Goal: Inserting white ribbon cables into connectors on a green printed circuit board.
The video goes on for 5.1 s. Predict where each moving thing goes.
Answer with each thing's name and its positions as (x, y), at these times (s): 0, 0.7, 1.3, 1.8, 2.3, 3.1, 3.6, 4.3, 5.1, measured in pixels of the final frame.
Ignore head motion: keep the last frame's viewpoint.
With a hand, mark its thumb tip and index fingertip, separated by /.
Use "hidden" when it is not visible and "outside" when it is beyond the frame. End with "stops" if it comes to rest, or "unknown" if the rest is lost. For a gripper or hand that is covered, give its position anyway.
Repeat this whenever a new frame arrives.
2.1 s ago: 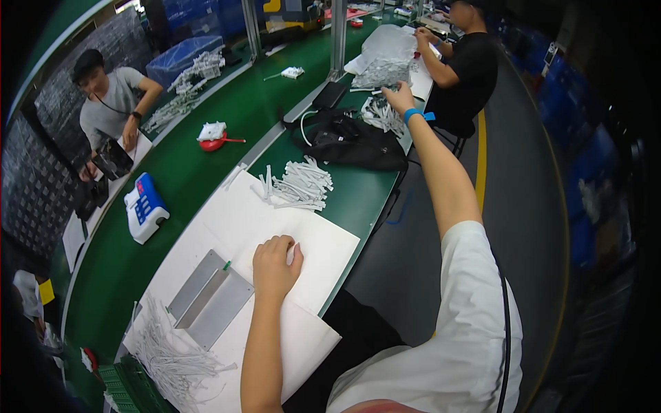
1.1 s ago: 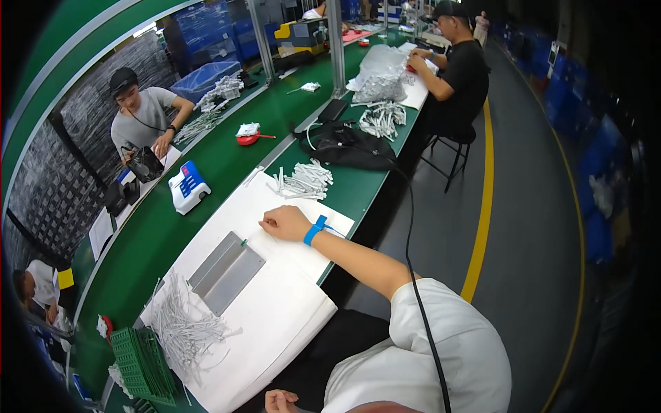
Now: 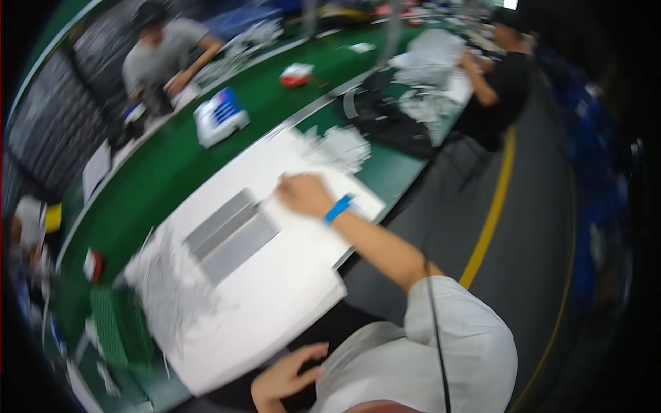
green printed circuit board: (107, 325) (107, 325) (112, 323) (111, 322) (81, 288) (281, 213) (286, 236) (280, 253) (277, 255)
gray metal bracket: (231, 235) (231, 235) (231, 235) (231, 235) (231, 235) (231, 235) (228, 221) (219, 223) (219, 223)
left hand: (324, 370)/(325, 346) (199, 301)/(193, 296) (135, 331)/(92, 308) (132, 332)/(93, 313) (123, 316)/(72, 289) (222, 235)/(204, 225) (227, 223)/(217, 221) (141, 335)/(91, 310) (139, 329)/(96, 308)
right hand: (282, 191)/(286, 189) (269, 178)/(280, 184) (269, 180)/(278, 188) (271, 181)/(281, 188) (266, 179)/(267, 186) (286, 183)/(294, 183) (279, 200)/(287, 204) (297, 215)/(304, 208) (291, 218)/(301, 212)

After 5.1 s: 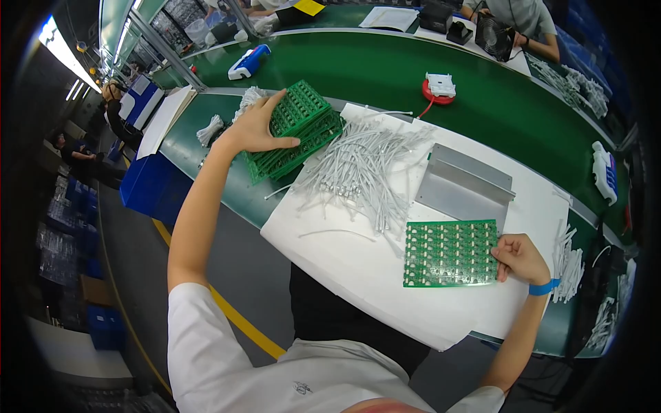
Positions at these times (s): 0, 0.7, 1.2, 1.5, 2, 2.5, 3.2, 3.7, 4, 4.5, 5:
bundle of long white ribbon cables: hidden hidden hidden hidden (384, 203) (388, 200) (401, 195) (374, 137) (318, 98) (426, 185) (422, 194)
left hand: (295, 143)/(280, 90) (381, 228)/(400, 201) (376, 186)/(374, 156) (372, 171)/(360, 136) (359, 216)/(407, 198) (387, 206)/(401, 201) (400, 198)/(416, 189) (403, 150)/(390, 109) (356, 89)/(343, 63) (425, 144)/(436, 145) (427, 158)/(441, 161)
right hand: (492, 251)/(500, 258) (498, 247)/(506, 254) (498, 248)/(506, 255) (499, 248)/(506, 255) (499, 248)/(506, 256) (497, 248)/(504, 255) (498, 248)/(504, 254) (498, 248)/(502, 255) (494, 248)/(499, 256) (485, 212)/(481, 204) (436, 249)/(448, 219)

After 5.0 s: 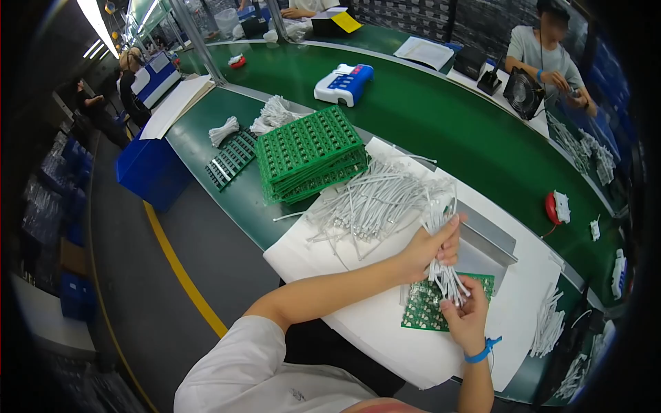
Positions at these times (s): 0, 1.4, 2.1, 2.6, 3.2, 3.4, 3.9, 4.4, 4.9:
bundle of long white ribbon cables: (440, 248) (442, 241) (449, 263) (452, 258) (452, 255) (453, 255) (453, 258) (455, 262) (444, 266)
bunch of short white ribbon cables: hidden hidden hidden hidden hidden hidden (469, 272) (485, 263) (475, 264)
left hand: (454, 215)/(465, 219) (431, 190)/(440, 230) (452, 217)/(474, 251) (437, 211)/(477, 244) (429, 206)/(483, 239) (437, 212)/(480, 239) (444, 217)/(479, 244) (457, 229)/(478, 244) (467, 237)/(468, 246)
right hand: (443, 302)/(458, 274) (474, 279)/(484, 260) (446, 287)/(462, 279) (447, 279)/(462, 274) (444, 277)/(466, 263) (447, 276)/(468, 261) (455, 272)/(464, 266) (478, 262)/(474, 256) (475, 263)/(460, 271)

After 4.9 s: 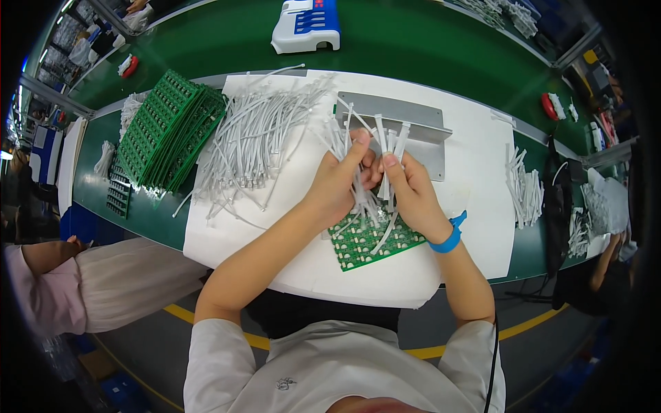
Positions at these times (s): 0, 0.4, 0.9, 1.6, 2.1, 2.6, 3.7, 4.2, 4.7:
bundle of long white ribbon cables: (353, 173) (324, 160) (315, 158) (310, 156) (337, 153) (340, 148) (347, 165) stops
bunch of short white ribbon cables: (390, 157) (378, 161) (485, 166) (523, 181) hidden hidden hidden hidden hidden
short white ribbon cable: (385, 231) (379, 233) (367, 234) (367, 234) (361, 239) (451, 200) hidden hidden hidden
short white ribbon cable: hidden hidden hidden hidden hidden hidden hidden (370, 156) (387, 147)
left hand: (362, 130)/(374, 140) (318, 111)/(335, 117) (303, 106)/(313, 114) (298, 105)/(306, 114) (320, 103)/(347, 113) (309, 100)/(366, 105) (333, 117)/(359, 124) (329, 114)/(342, 137) (319, 114)/(339, 132)
right hand: (388, 156)/(375, 171) (381, 165)/(375, 185) (488, 161)/(474, 161) (537, 183)/(551, 168) (376, 237)/(378, 229) (451, 198)/(455, 195) (365, 177)/(369, 173) (385, 161)/(393, 161) (405, 151)/(405, 139)

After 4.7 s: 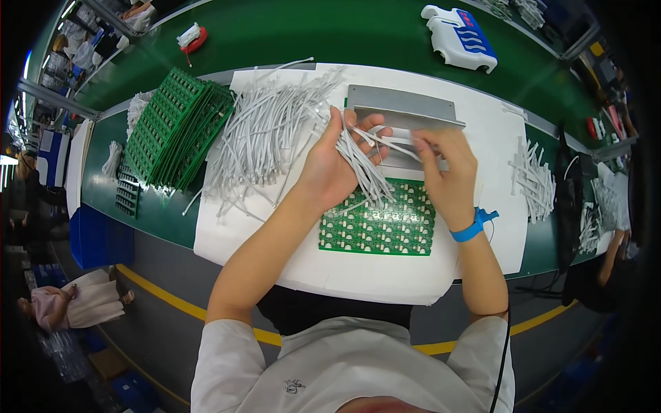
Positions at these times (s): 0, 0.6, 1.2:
short white ribbon cable: (399, 140) (383, 171) (385, 178)
right hand: (417, 145)/(417, 133) (379, 179)/(381, 166) (380, 180)/(382, 165)

